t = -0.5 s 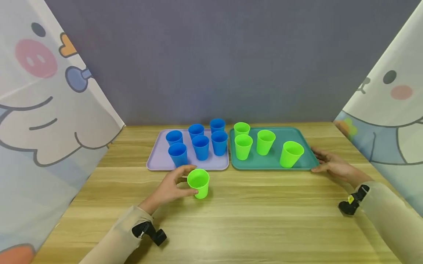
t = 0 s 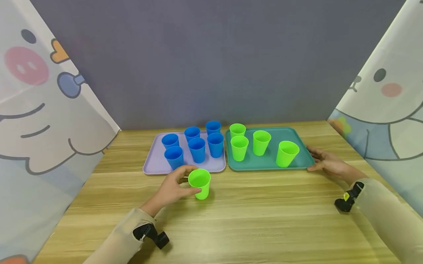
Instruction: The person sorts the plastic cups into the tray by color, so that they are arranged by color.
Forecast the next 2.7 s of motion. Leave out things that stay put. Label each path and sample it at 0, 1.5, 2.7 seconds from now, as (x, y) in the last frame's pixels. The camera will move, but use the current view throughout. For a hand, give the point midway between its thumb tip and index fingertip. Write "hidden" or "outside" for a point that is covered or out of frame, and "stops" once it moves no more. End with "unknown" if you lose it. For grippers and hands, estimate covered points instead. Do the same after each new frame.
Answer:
green plastic cup: (200, 183) (261, 153) hidden
left hand: (198, 182) (263, 151) unknown

